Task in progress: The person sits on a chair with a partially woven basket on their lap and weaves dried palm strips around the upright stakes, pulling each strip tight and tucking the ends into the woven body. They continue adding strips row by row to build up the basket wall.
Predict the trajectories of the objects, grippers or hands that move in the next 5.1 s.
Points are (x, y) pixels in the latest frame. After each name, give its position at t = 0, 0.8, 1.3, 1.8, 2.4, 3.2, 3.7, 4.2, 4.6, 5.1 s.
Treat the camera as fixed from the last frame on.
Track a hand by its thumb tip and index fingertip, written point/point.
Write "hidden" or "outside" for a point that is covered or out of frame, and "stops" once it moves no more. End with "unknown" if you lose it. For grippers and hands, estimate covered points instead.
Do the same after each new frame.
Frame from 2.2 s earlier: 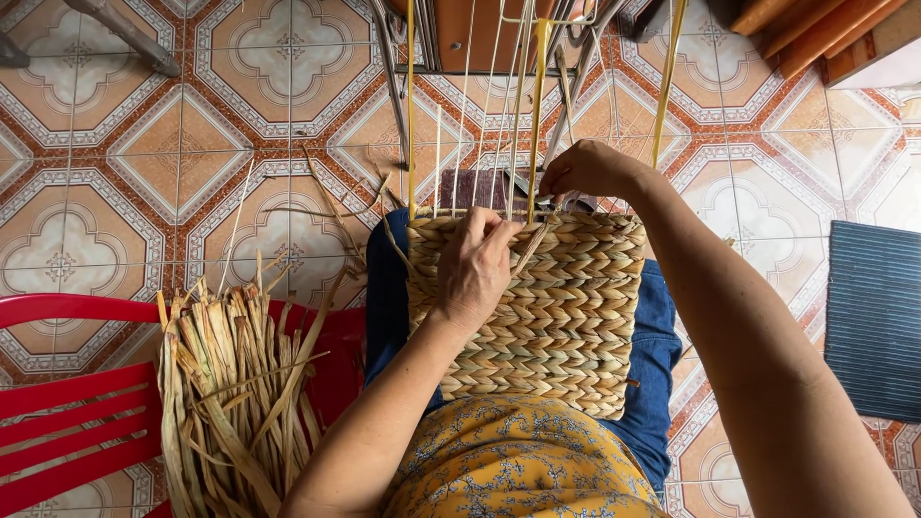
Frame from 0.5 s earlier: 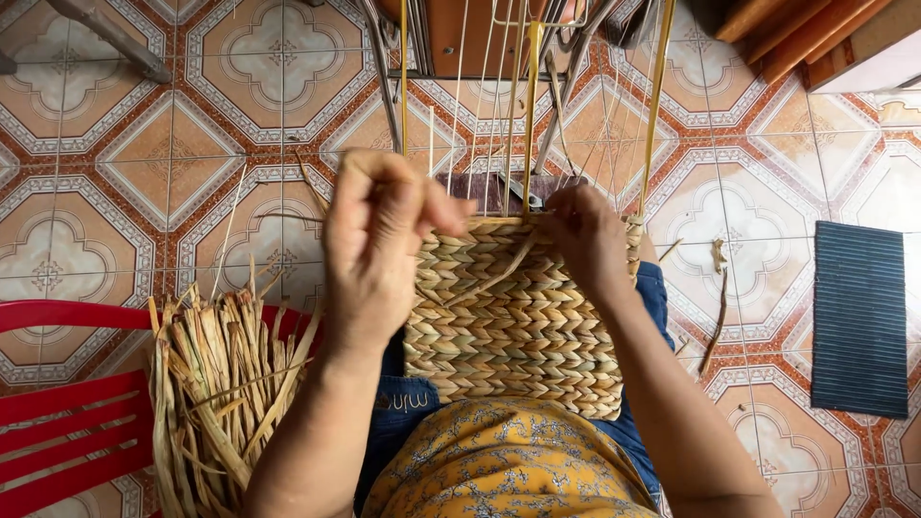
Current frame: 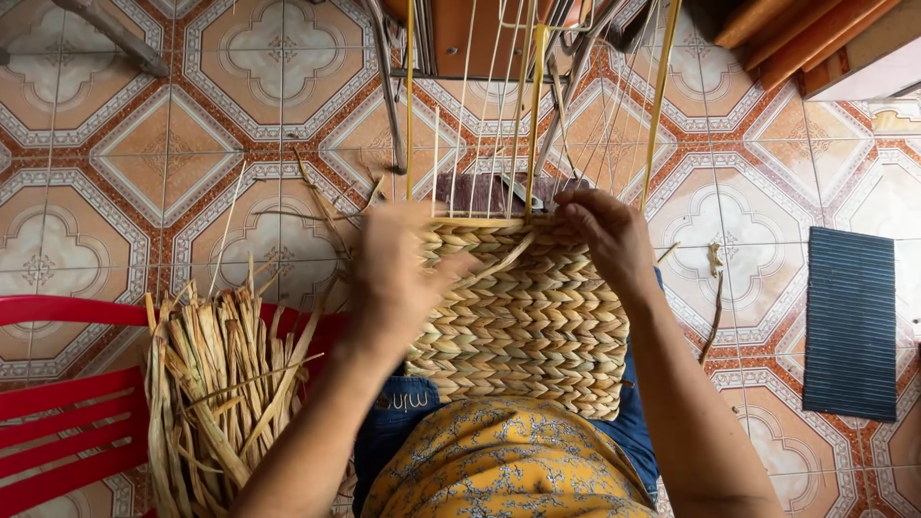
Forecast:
tan dried palm strip: (497, 265) (471, 126) (405, 255) (368, 289) (471, 230) (472, 235) (503, 232) (407, 267) (405, 253) (473, 220)
long pale dried palm strip: (475, 222) (423, 221) (385, 220) (472, 173) (591, 134) (639, 120) (731, 219) (704, 355) (569, 121) (550, 101)
left hand: (474, 259)/(431, 211) (503, 203)/(510, 189) (469, 199)/(488, 167) (459, 235)/(439, 226) (239, 277)/(253, 277) (312, 242)/(318, 246) (494, 224)/(505, 208) (524, 219)/(514, 216) (502, 229)/(502, 217) (473, 209)/(463, 206)
right hand: (571, 210)/(558, 199) (530, 206)/(528, 206) (521, 205)/(523, 204) (521, 195)/(525, 193) (548, 164)/(546, 170) (548, 175)/(549, 183) (554, 213)/(550, 216) (546, 251)/(554, 246) (540, 183)/(540, 184) (503, 214)/(501, 203)

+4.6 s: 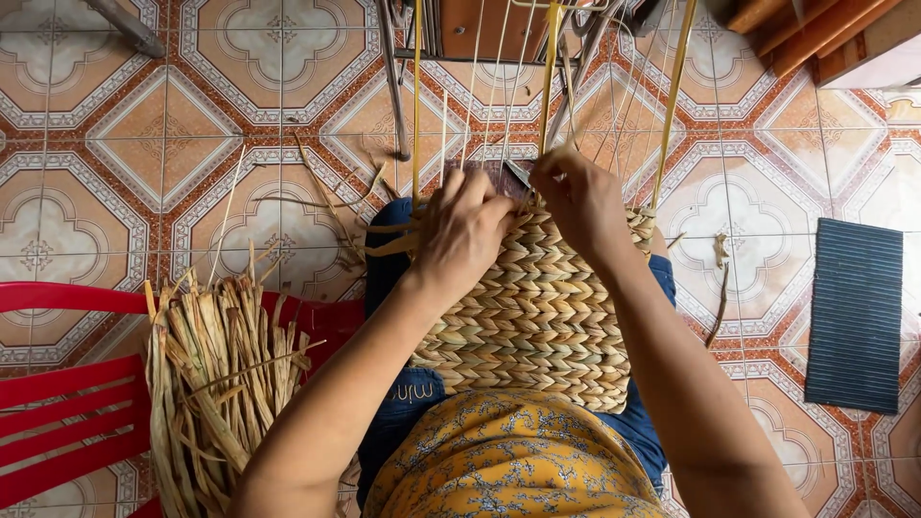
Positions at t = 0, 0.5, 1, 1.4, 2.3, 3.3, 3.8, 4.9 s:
tan dried palm strip: (400, 243) (469, 209) (484, 124) (452, 157) (454, 201) (440, 158) (301, 186) (433, 211)
long pale dried palm strip: (568, 108) (550, 87) (540, 226) (534, 322) hidden hidden (300, 166) hidden
left hand: (499, 219)/(499, 206) (470, 198)/(460, 195) (494, 168)/(495, 174) (436, 202)/(460, 173) (451, 210)/(446, 210) (468, 171)/(471, 181) (377, 162)/(431, 168) (438, 214)/(429, 200)
right hand: (538, 172)/(538, 173) (501, 203)/(498, 192) (508, 195)/(507, 190) (500, 200)/(497, 187) (485, 205)/(481, 197) (489, 189)/(493, 190) (484, 193)/(487, 194) (463, 207)/(459, 201)

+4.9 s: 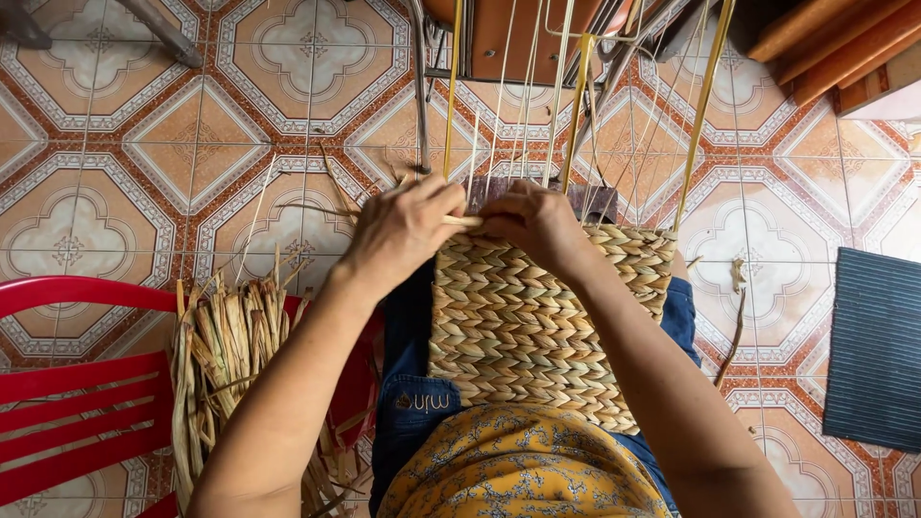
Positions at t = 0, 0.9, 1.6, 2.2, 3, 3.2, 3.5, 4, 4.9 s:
tan dried palm strip: (455, 220) (437, 188) (471, 227) (305, 210) (424, 161) (402, 182) (444, 237) (450, 231) (424, 223)
long pale dried palm strip: hidden (455, 230) hidden hidden hidden (442, 207) hidden hidden (387, 206)
left hand: (460, 223)/(452, 209) (403, 192)/(454, 216) (463, 251)/(451, 224) (467, 206)/(444, 205) (446, 171)/(451, 170) (406, 189)/(438, 198) (442, 222)/(422, 222) (446, 243)/(433, 225) (350, 199)/(361, 208)
right hand: (484, 217)/(481, 211) (489, 202)/(491, 200) (491, 196)/(497, 184) (474, 196)/(481, 192) (483, 190)/(483, 191) (469, 192)/(467, 191) (464, 200)/(467, 198) (482, 187)/(483, 180) (452, 215)/(458, 207)

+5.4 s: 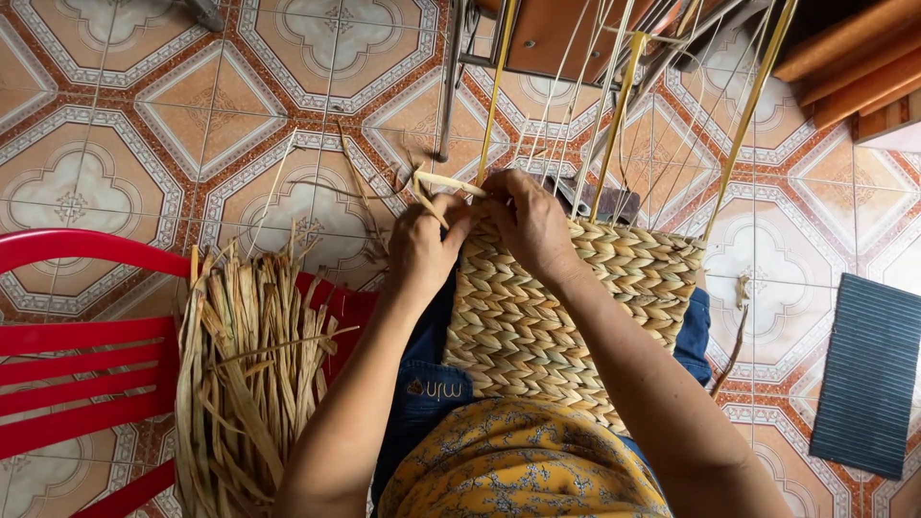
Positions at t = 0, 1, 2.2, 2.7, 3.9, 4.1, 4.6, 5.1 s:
tan dried palm strip: (432, 209) (456, 261) (466, 255) (468, 257) (457, 256) (450, 250) (443, 205) hidden
long pale dried palm strip: (449, 181) (429, 196) (450, 224) hidden (404, 177) (399, 185) (406, 162) (430, 178)
left hand: (469, 218)/(450, 211) (372, 212)/(393, 210) (477, 213)/(489, 207) (461, 204)/(479, 204) (429, 254)/(409, 270) (469, 281)/(450, 250) (453, 209)/(459, 210) (475, 204)/(490, 206)
right hand: (490, 201)/(496, 192) (510, 239)/(486, 207) (480, 212)/(481, 207) (535, 187)/(522, 181) (457, 200)/(473, 195) (444, 197)/(460, 193) (443, 176)/(456, 176) (505, 184)/(510, 170)

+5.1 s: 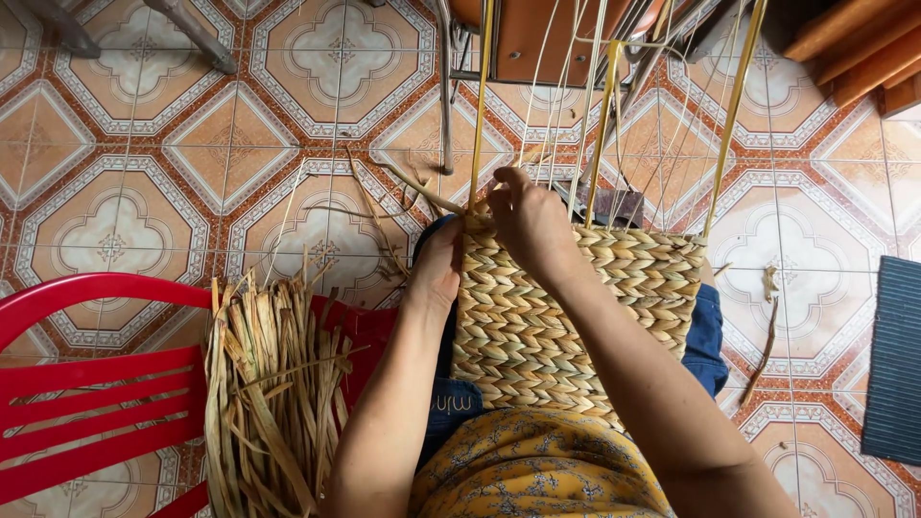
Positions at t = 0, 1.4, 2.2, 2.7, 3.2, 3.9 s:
partly woven basket on yellow wire frame: (576, 299) (590, 255) (566, 235) (562, 231) (564, 241) (564, 231)
long pale dried palm strip: (424, 191) (443, 157) (427, 166) (431, 166) (429, 180) (425, 180)
left hand: (470, 212)/(485, 213) (470, 164)/(485, 170) (460, 176)/(476, 180) (462, 175)/(478, 177) (469, 198)/(475, 193) (456, 191)/(472, 197)
right hand: (495, 190)/(500, 177) (725, 230)/(727, 217) (688, 222)/(689, 212) (678, 229)/(676, 221) (676, 225)/(671, 219) (650, 91)/(661, 53)

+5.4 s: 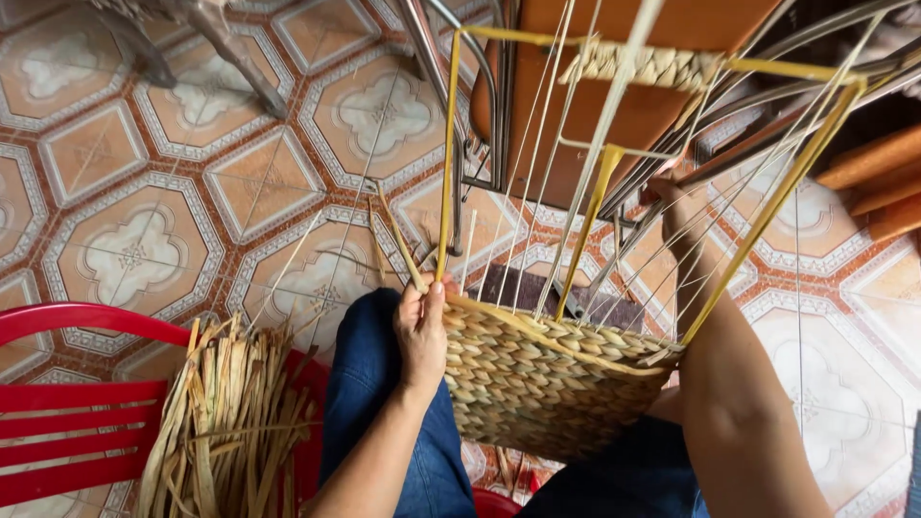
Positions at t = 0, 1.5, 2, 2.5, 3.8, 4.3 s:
partly woven basket on yellow wire frame: (558, 345) (552, 357) (564, 355) (568, 360) (569, 369) (560, 370)
tan dried palm strip: hidden (488, 359) (495, 354) (498, 361) (502, 364) (501, 372)
long pale dried palm strip: (400, 242) (511, 273) (506, 286) (561, 302) hidden (514, 315)
left hand: (435, 286)/(447, 278) (465, 291)/(471, 283) (474, 275)/(476, 270) (477, 284)/(485, 283) stops
right hand: (654, 182)/(658, 190) (515, 333)/(507, 312) (486, 321)/(483, 309) (535, 308)/(560, 316) (759, 374)/(758, 368) (540, 337)/(554, 324)

